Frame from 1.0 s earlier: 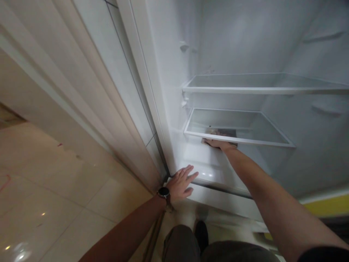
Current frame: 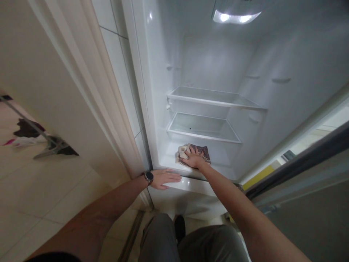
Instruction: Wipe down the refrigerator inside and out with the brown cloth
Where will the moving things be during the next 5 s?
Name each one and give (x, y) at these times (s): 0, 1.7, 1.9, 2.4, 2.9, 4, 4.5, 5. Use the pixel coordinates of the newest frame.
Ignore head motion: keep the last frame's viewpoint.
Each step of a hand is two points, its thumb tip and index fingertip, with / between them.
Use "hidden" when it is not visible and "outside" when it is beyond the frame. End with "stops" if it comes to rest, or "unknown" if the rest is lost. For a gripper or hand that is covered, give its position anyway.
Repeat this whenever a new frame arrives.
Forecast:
brown patterned cloth: (194, 155) (194, 153) (194, 154) (192, 150) (187, 137) (183, 160) (217, 164) (214, 152)
left hand: (169, 188)/(182, 182) (160, 156)/(154, 155) (162, 157)/(156, 155) (162, 157)/(158, 157) stops
right hand: (180, 159)/(184, 152) (180, 157)/(183, 150) (180, 157)/(183, 150) (179, 153)/(182, 147) (175, 139)/(178, 134) (170, 169)/(172, 158) (205, 166)/(209, 158) (204, 153)/(207, 146)

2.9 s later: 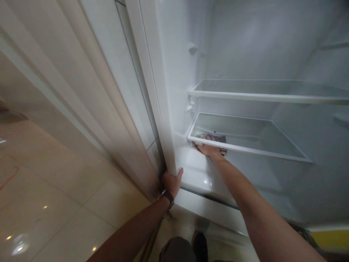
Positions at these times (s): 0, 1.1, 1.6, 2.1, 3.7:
brown patterned cloth: (211, 143) (207, 174) (259, 186) (251, 165) (241, 182)
right hand: (197, 144)/(200, 139) (191, 186)/(194, 169) (240, 186)/(243, 174) (235, 165)/(239, 156) (224, 183)/(229, 172)

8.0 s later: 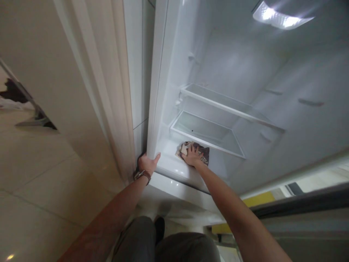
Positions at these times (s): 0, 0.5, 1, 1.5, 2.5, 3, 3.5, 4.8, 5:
brown patterned cloth: (194, 153) (190, 162) (189, 159) (188, 158) (187, 159) (186, 157) stops
right hand: (182, 154)/(189, 145) (176, 166)/(182, 156) (174, 161)/(179, 151) (174, 160)/(179, 152) (171, 161)/(177, 153) (171, 158)/(177, 151) stops

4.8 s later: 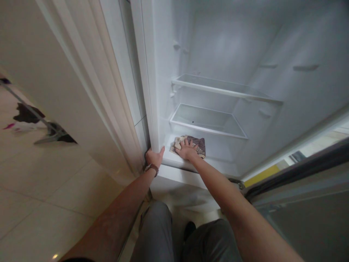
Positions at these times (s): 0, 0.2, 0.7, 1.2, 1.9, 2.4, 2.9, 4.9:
brown patterned cloth: (189, 146) (189, 146) (189, 146) (189, 146) (189, 146) (183, 150) (181, 152) (213, 135)
right hand: (175, 149)/(180, 141) (175, 148)/(180, 141) (175, 148)/(180, 141) (175, 148)/(180, 141) (176, 148)/(180, 141) (167, 154)/(173, 146) (165, 156)/(169, 147) (203, 131)/(205, 129)

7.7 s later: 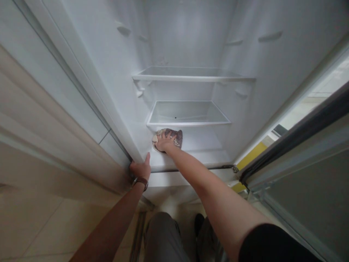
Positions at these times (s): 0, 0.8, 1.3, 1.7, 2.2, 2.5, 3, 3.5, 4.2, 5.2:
brown patterned cloth: (167, 139) hidden hidden (203, 126) (205, 135) (188, 137) (177, 143) (211, 150) (167, 156) (167, 156)

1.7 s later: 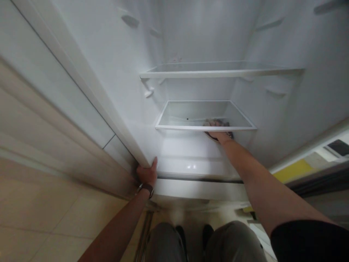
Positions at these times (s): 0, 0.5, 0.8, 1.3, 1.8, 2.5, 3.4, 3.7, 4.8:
brown patterned cloth: (219, 130) (221, 139) (201, 140) (187, 146) (227, 158) (176, 162) (176, 162) (176, 162) (176, 140)
left hand: (155, 157)/(151, 158) (157, 156)/(153, 158) (157, 156)/(153, 158) (157, 156)/(153, 157) (157, 156)/(153, 157) (157, 156)/(152, 157) (156, 156)/(153, 157) (153, 173)/(148, 169) (193, 141)/(186, 132)
right hand: (202, 127)/(206, 123) (207, 138)/(211, 132) (186, 141)/(192, 134) (175, 153)/(175, 144) (210, 157)/(213, 148) (164, 164)/(166, 151) (205, 158)/(204, 151) stops

